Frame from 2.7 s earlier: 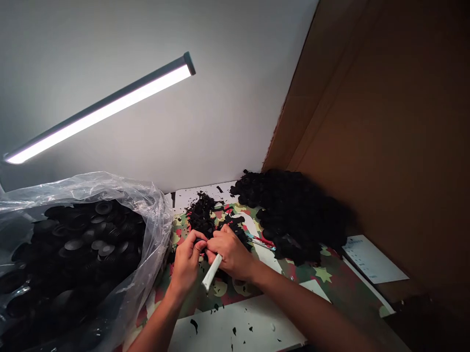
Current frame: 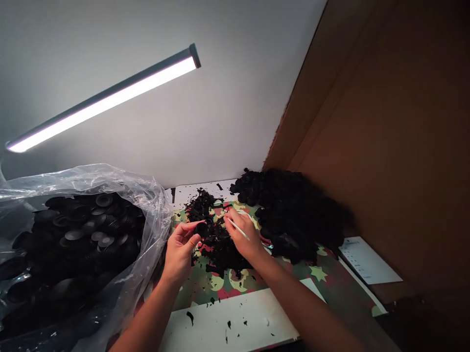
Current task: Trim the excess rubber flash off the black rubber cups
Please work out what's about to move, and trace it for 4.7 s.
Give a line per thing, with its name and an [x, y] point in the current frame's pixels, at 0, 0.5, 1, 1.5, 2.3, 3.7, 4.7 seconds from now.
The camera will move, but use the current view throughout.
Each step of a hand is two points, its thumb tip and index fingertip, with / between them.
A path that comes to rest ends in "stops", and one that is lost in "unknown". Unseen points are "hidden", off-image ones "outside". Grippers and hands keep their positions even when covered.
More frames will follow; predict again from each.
white-handled trimming knife: [239, 230] [220, 236] [221, 242] [214, 273] [223, 246] [221, 227] [224, 233]
black rubber cup: [201, 231] [207, 235] [206, 236] [204, 243] [200, 233] [202, 236] [205, 237]
left hand: [202, 233]/[198, 227] [209, 241]/[205, 220] [204, 240]/[207, 230] [210, 247]/[209, 245] [198, 234]/[194, 230] [205, 240]/[199, 234] [211, 243]/[205, 232]
right hand: [227, 217]/[226, 223] [209, 234]/[211, 230] [214, 234]/[212, 233] [207, 242]/[214, 252] [214, 230]/[209, 229] [219, 230]/[223, 232] [208, 236]/[211, 242]

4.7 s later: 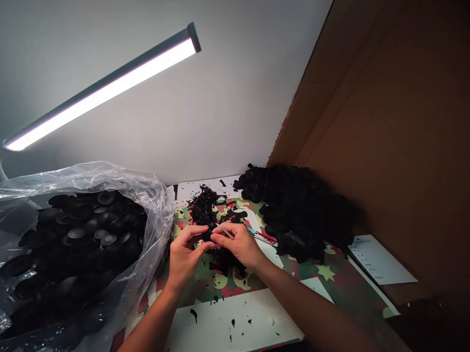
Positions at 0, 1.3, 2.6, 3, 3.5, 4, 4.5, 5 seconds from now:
white-handled trimming knife: [226, 232] [216, 215] [218, 238] [213, 245] [201, 296] [230, 225] [229, 227] [216, 253]
black rubber cup: [206, 236] [134, 233] [119, 229] stops
black rubber cup: hidden hidden [208, 240] [206, 239] [189, 228] [204, 227] [205, 233] [205, 239]
left hand: [213, 241]/[207, 231] [127, 237]/[134, 228] [219, 247]/[216, 232] [208, 243]/[213, 238] [194, 217]/[198, 225] [208, 230]/[206, 215] [210, 233]/[208, 229] [205, 238]/[213, 235]
right hand: [210, 235]/[213, 240] [216, 222]/[220, 226] [223, 237]/[212, 237] [219, 239]/[214, 247] [206, 256]/[212, 269] [218, 224]/[216, 234] [213, 230]/[218, 239] [215, 236]/[210, 239]

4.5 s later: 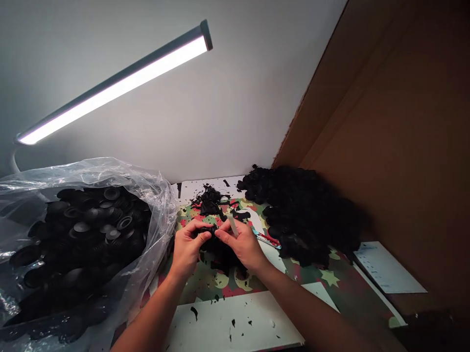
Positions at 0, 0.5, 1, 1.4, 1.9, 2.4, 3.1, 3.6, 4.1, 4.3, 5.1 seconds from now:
white-handled trimming knife: [233, 226] [218, 252] [217, 248] [216, 248] [232, 223] [256, 246] [243, 248] [239, 253] [253, 219] [242, 239] [212, 253]
left hand: [213, 232]/[211, 228] [207, 236]/[216, 233] [205, 232]/[214, 231] [206, 232]/[215, 232] [209, 230]/[204, 219] [204, 226]/[202, 223] [208, 229]/[200, 222] [207, 229]/[203, 219] [211, 233]/[211, 223] [210, 227]/[210, 223] [215, 237]/[213, 225]
right hand: [216, 229]/[221, 238] [218, 234]/[213, 238] [217, 235]/[217, 238] [219, 246]/[219, 248] [224, 220]/[226, 229] [230, 225]/[226, 222] [219, 234]/[216, 237] [222, 225]/[213, 227] [225, 221]/[229, 230] [227, 224]/[218, 223] [219, 231]/[216, 239]

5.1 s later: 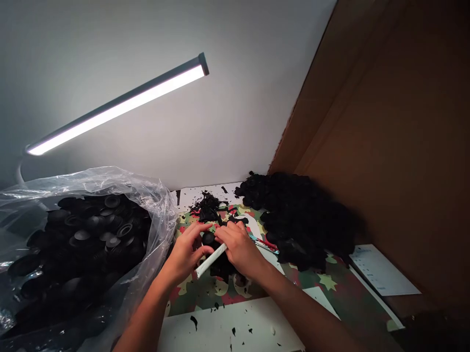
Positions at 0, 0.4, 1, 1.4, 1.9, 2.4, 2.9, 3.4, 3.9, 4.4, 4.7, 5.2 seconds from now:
white-handled trimming knife: [211, 259] [212, 261] [214, 277] [228, 246] [257, 240] [250, 259] [244, 265] [251, 238] [246, 260] [261, 234] [268, 263] [272, 254]
black rubber cup: [208, 238] [208, 233] [207, 220] [215, 224] [207, 232] [207, 230] [208, 232] [202, 230] [207, 230] [202, 231] [201, 230] [207, 237]
small red and blue snips: [266, 244] [266, 244] [266, 244] [266, 244] [266, 244] [266, 244] [266, 244] [266, 244] [266, 244] [264, 240] [263, 238] [262, 236]
left hand: [214, 243]/[213, 230] [211, 232]/[213, 236] [205, 206]/[203, 216] [220, 228]/[216, 218] [211, 237]/[206, 226] [210, 236]/[204, 229] [212, 237]/[206, 229] [199, 235]/[197, 227] [207, 236]/[202, 227] [202, 233]/[198, 223] [196, 234]/[198, 221] [203, 243]/[204, 227]
right hand: [218, 236]/[216, 245] [215, 235]/[216, 244] [219, 238]/[220, 252] [224, 225]/[224, 237] [236, 222]/[225, 233] [222, 242]/[223, 247] [219, 243]/[217, 249] [228, 225]/[232, 234] [218, 244]/[217, 249] [238, 219]/[237, 226] [253, 239]/[245, 242] [267, 240]/[267, 245]

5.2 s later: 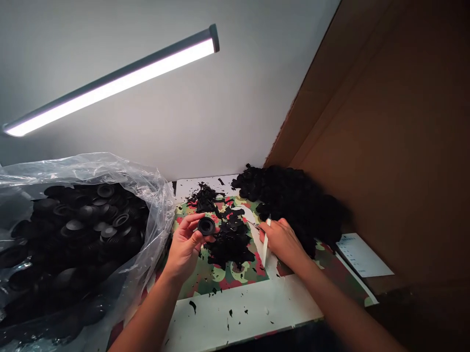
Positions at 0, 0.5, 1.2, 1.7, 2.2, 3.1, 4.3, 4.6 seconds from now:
white-handled trimming knife: [266, 242] [270, 248] [245, 264] [241, 267] [237, 270] stops
small red and blue snips: [257, 226] [245, 217] [219, 238] [216, 239] [214, 239] stops
right hand: [262, 230]/[261, 234] [249, 218]/[240, 214] [223, 241]/[211, 229] [222, 239]/[209, 231] [219, 238]/[208, 230] [218, 238]/[206, 229] stops

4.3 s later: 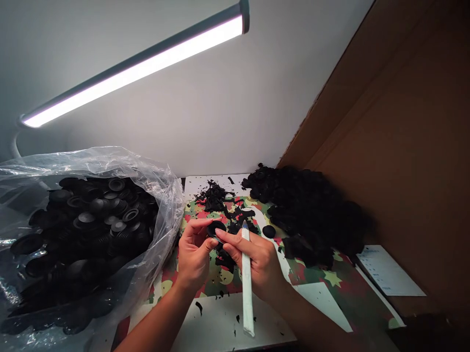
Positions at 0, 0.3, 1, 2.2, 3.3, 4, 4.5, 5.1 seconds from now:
white-handled trimming knife: [247, 278] [247, 278] [271, 274] [256, 272] [242, 270] [245, 273] [245, 275] [272, 252]
small red and blue snips: [222, 242] [222, 242] [243, 231] [232, 242] [223, 242] [224, 243] [224, 244] [259, 230]
right hand: [228, 243]/[215, 232] [228, 242]/[215, 233] [238, 235]/[228, 221] [235, 245]/[221, 226] [225, 239]/[214, 231] [226, 241]/[214, 232] [226, 242]/[213, 234] [260, 232]/[255, 225]

